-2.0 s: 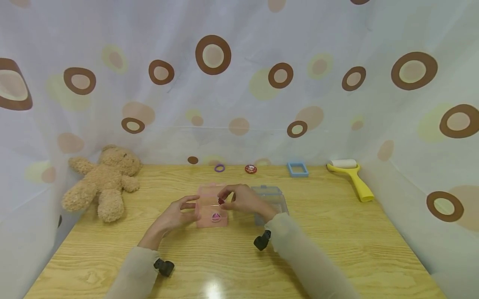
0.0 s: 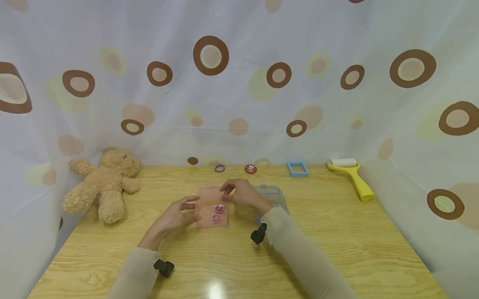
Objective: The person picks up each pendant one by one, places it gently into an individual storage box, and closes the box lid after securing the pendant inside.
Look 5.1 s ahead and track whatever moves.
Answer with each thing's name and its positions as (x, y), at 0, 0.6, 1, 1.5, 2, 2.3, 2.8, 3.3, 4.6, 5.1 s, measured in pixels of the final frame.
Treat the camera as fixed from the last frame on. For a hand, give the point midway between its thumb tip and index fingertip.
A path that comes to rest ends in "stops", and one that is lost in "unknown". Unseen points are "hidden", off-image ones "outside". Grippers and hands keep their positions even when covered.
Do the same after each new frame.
right hand: (227, 193) (229, 191) (229, 191) (231, 183) (231, 179) (231, 179) (231, 179) (232, 186) (229, 205) (229, 205)

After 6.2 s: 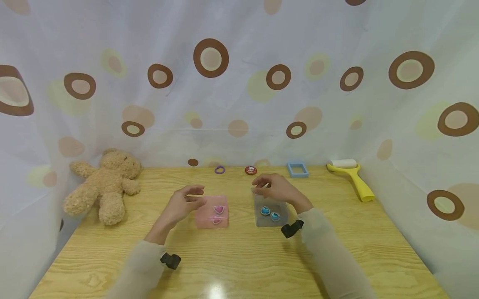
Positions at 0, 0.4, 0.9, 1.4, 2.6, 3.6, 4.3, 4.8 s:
left hand: (212, 192) (230, 194) (252, 199) (263, 206) stops
right hand: (258, 186) (269, 183) (279, 183) (283, 187) (286, 181) (290, 181) (289, 198) (287, 203)

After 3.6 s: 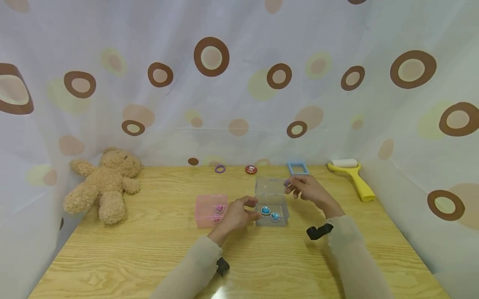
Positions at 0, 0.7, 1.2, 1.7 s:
right hand: (290, 180) (289, 197) (287, 202) unknown

